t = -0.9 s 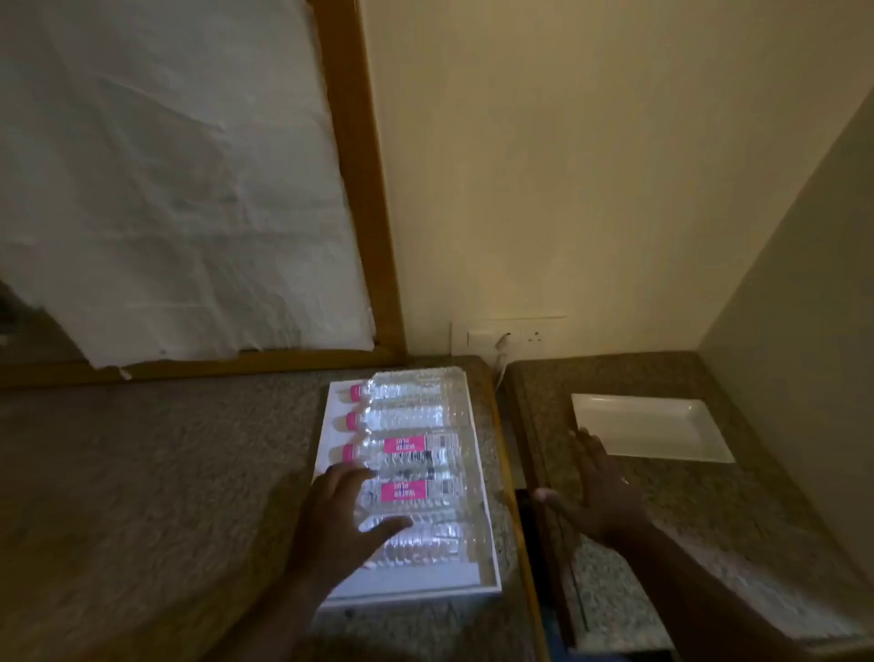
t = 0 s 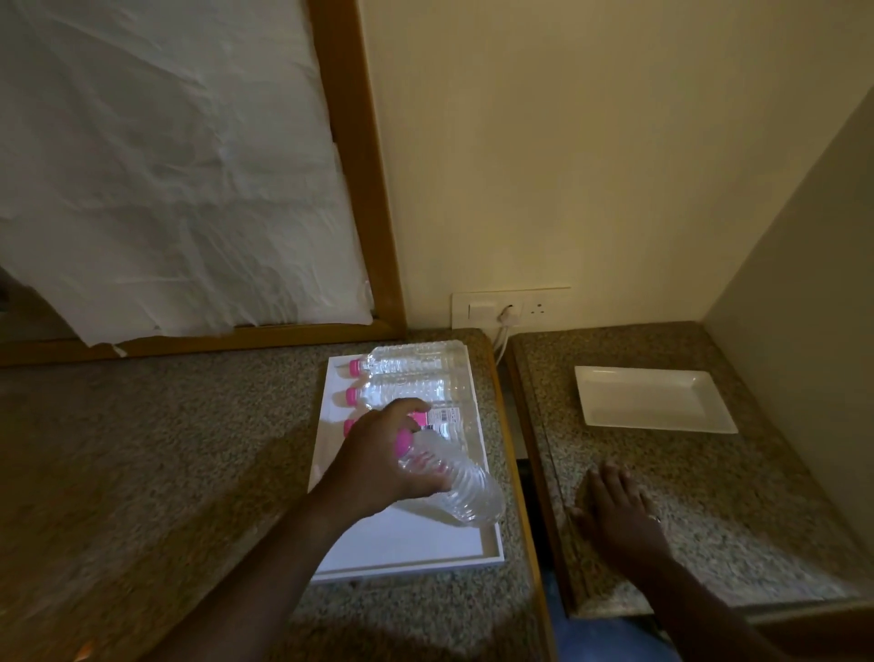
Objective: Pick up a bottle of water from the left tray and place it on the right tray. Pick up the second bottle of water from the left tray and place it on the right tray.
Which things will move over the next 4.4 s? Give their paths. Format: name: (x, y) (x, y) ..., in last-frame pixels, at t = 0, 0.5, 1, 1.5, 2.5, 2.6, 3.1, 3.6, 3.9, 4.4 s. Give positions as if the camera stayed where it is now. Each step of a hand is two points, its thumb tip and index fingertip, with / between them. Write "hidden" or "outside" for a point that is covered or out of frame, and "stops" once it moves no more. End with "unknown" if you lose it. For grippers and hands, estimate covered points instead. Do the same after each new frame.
clear water bottle with pink cap: (452, 478) (468, 454) (678, 355) (721, 363) stops
clear water bottle with pink cap: (409, 464) (409, 464) (409, 464) (409, 464) (409, 464) (409, 464) (414, 486) (440, 453) (464, 443) (514, 405)
left hand: (456, 490)/(436, 409) (497, 455)/(463, 412) (719, 375)/(684, 326) (753, 383)/(724, 341) (508, 463)/(457, 388) (479, 479)/(429, 414) (399, 524)/(383, 467) (437, 477)/(422, 404) (487, 465)/(462, 404) (542, 433)/(526, 364)
right hand: (574, 503)/(596, 465) (577, 508)/(599, 468) (685, 498)/(709, 463) (692, 493)/(718, 458) (572, 509)/(589, 478) (565, 508)/(579, 483) (559, 505)/(575, 479) (559, 505)/(575, 477) (558, 506)/(575, 479) (605, 518)/(624, 476)

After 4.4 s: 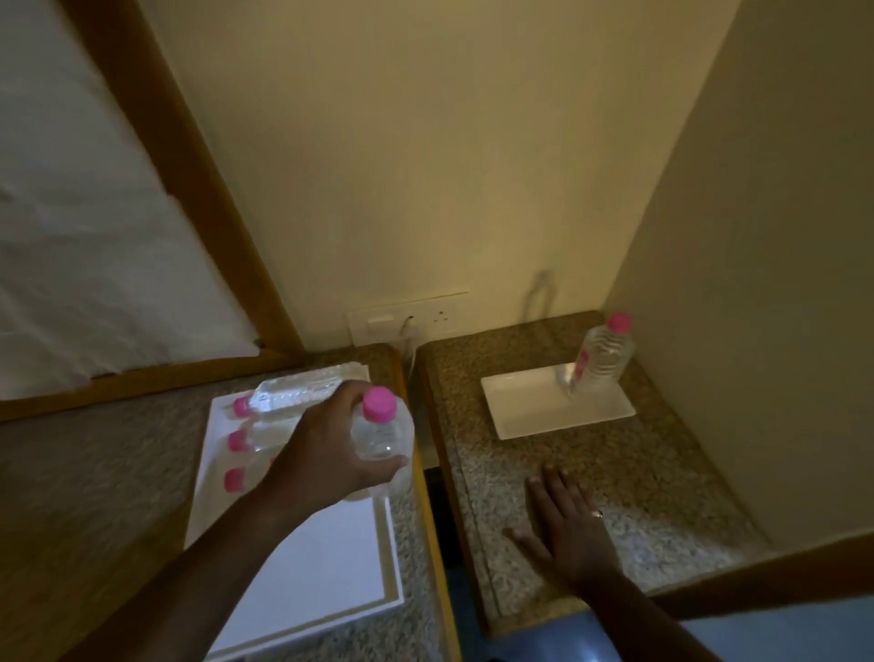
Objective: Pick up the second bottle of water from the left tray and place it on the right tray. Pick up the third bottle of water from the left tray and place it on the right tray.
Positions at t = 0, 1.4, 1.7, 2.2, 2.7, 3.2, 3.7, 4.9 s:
clear water bottle with pink cap: (381, 441) (570, 362) stops
clear water bottle with pink cap: (280, 472) (280, 472) (280, 472) (309, 462) (308, 510) (303, 493) (340, 464) (530, 369)
left hand: (411, 468)/(389, 394) (588, 389)/(579, 328) (485, 418)/(440, 356) (321, 499)/(292, 441) (304, 541)/(293, 483) (287, 528)/(269, 472) (376, 478)/(350, 420) (556, 386)/(528, 346)
right hand: (513, 528)/(533, 479) (609, 482)/(626, 442) (583, 477)/(600, 446) (491, 491)/(506, 488) (492, 502)/(507, 473) (490, 505)/(507, 476) (493, 501)/(504, 470) (565, 491)/(584, 449)

